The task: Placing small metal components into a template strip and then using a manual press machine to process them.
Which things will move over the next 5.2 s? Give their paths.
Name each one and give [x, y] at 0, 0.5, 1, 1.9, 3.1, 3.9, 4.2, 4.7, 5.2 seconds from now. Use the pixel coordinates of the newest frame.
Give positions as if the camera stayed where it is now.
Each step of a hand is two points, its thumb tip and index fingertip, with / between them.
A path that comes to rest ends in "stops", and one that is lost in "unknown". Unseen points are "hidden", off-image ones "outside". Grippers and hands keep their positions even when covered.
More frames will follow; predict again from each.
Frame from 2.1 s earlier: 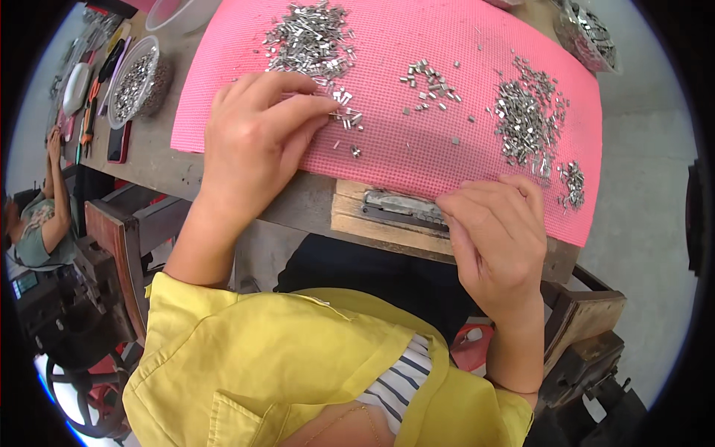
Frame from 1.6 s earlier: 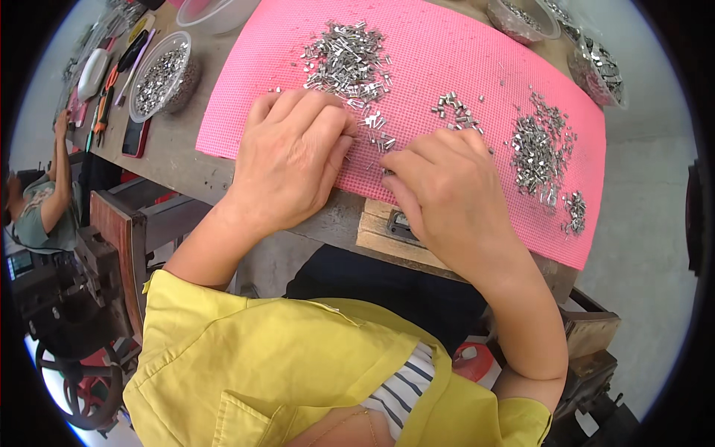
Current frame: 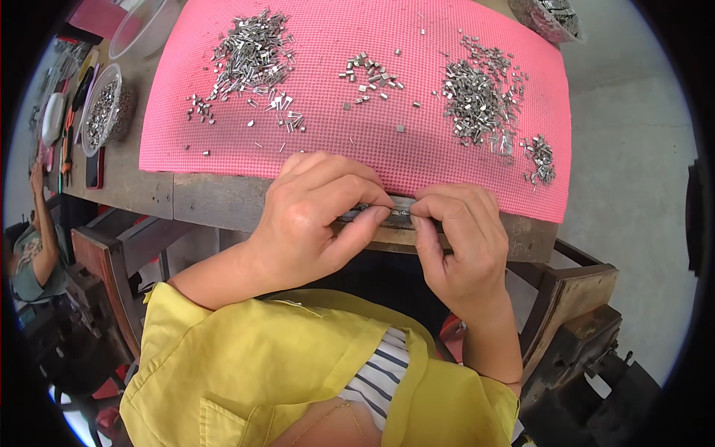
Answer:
small silver metal link: hidden hidden [406, 227] [443, 218] hidden hidden hidden hidden hidden
left hand: [368, 211]/[374, 204] [354, 198]/[362, 189] [380, 232]/[391, 217] [277, 145]/[271, 139] [233, 144]/[250, 153] outside unknown
right hand: [420, 218]/[423, 208] [420, 226]/[420, 215] [406, 230]/[418, 224] [444, 222]/[460, 237] [388, 153]/[381, 144] [425, 172]/[428, 151] [497, 201]/[502, 188] [473, 198]/[478, 181] [328, 123]/[326, 114]

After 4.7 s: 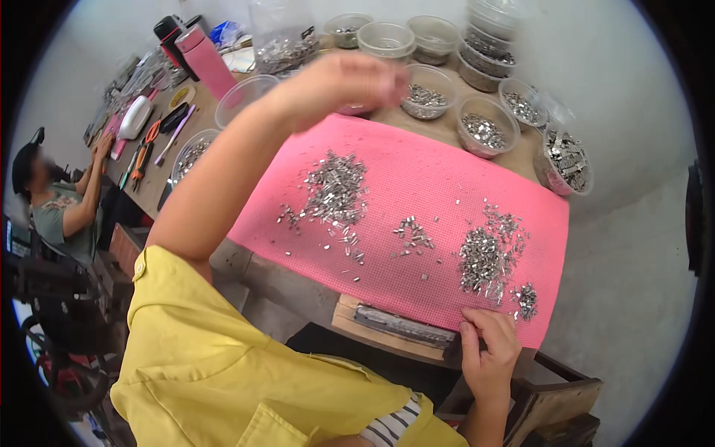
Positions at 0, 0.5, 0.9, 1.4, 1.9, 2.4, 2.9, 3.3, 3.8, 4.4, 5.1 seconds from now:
left hand: [391, 80]/[399, 80] [340, 237]/[337, 229] [347, 263]/[336, 256] [331, 272]/[332, 269] [356, 292]/[357, 287] [395, 325]/[400, 321] [391, 328]/[403, 321] [368, 305]/[380, 281] [427, 293]/[443, 284] [457, 297]/[460, 293] [424, 302]/[429, 297]
right hand: [463, 325]/[468, 313] [374, 257]/[374, 250] [381, 243]/[383, 243] [444, 309]/[444, 298] [428, 336]/[428, 332] [420, 335]/[423, 329] [436, 339]/[439, 323] [474, 334]/[484, 316] [492, 325]/[499, 312] [485, 302]/[482, 297] [441, 338]/[441, 333]

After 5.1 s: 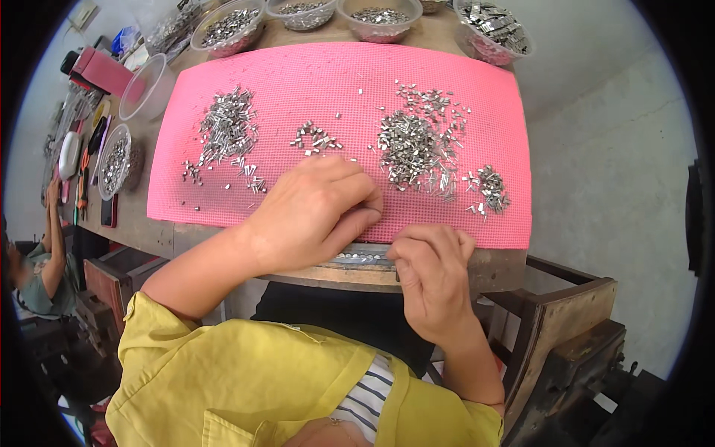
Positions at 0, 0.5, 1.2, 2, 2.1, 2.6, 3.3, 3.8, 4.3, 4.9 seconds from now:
hinged metal template strip: [357, 256] [357, 256] [357, 256] [357, 256] [357, 256] [357, 256] [357, 256] [357, 256] [364, 257] [434, 390]
left hand: [361, 219]/[364, 211] [354, 258]/[355, 252] [352, 263]/[360, 254] [345, 269]/[359, 250] [342, 268]/[355, 247] [339, 271]/[350, 246] [332, 266]/[341, 236] [331, 264]/[339, 234] [342, 272]/[360, 234] [417, 397]/[464, 392]
right hand: [396, 259]/[393, 252] [387, 262]/[388, 249] [396, 266]/[395, 241] [440, 195]/[443, 191] [440, 194]/[443, 191] [442, 200]/[444, 195] [395, 263]/[396, 254] [393, 262]/[395, 252] [394, 272]/[388, 249] [440, 413]/[417, 371]

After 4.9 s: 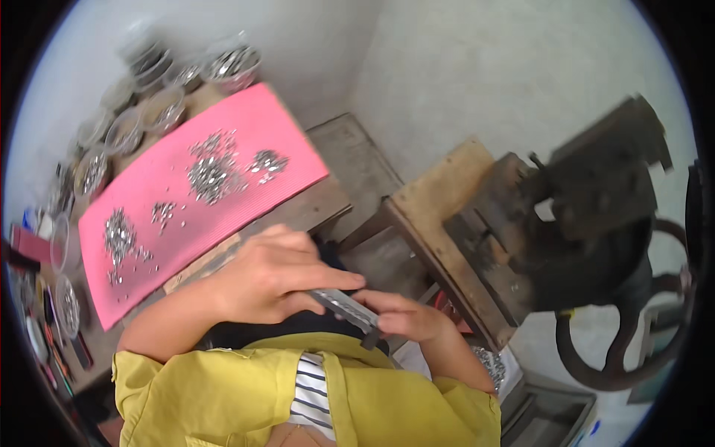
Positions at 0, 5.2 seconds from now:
hinged metal template strip: [338, 305] [457, 229]
black press handwheel: [626, 313] [633, 367]
left hand: [324, 317]/[349, 285] [443, 238]/[434, 194]

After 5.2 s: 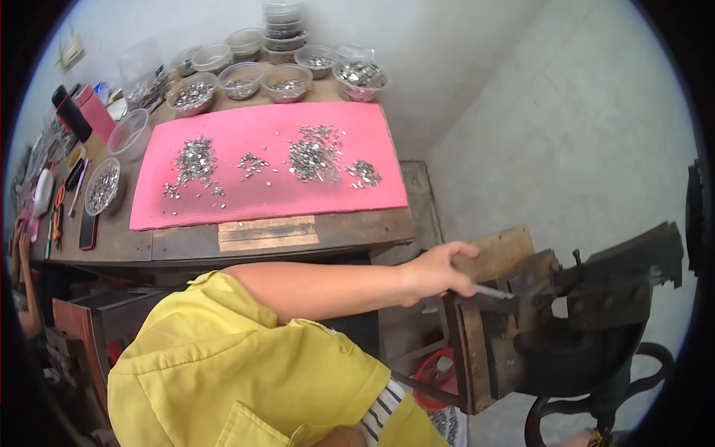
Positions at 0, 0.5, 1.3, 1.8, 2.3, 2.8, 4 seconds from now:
hinged metal template strip: [483, 291] [333, 269] [284, 213] [289, 221] [295, 219] [279, 214] [287, 210]
silver linked metal band: hidden hidden hidden hidden [305, 226] [295, 219] [355, 71]
left hand: [471, 292]/[474, 256] [308, 321]/[331, 244] [201, 245]/[196, 209] [240, 228]/[239, 202] [269, 222]/[288, 193] [265, 218]/[277, 190] [268, 229]/[269, 199]

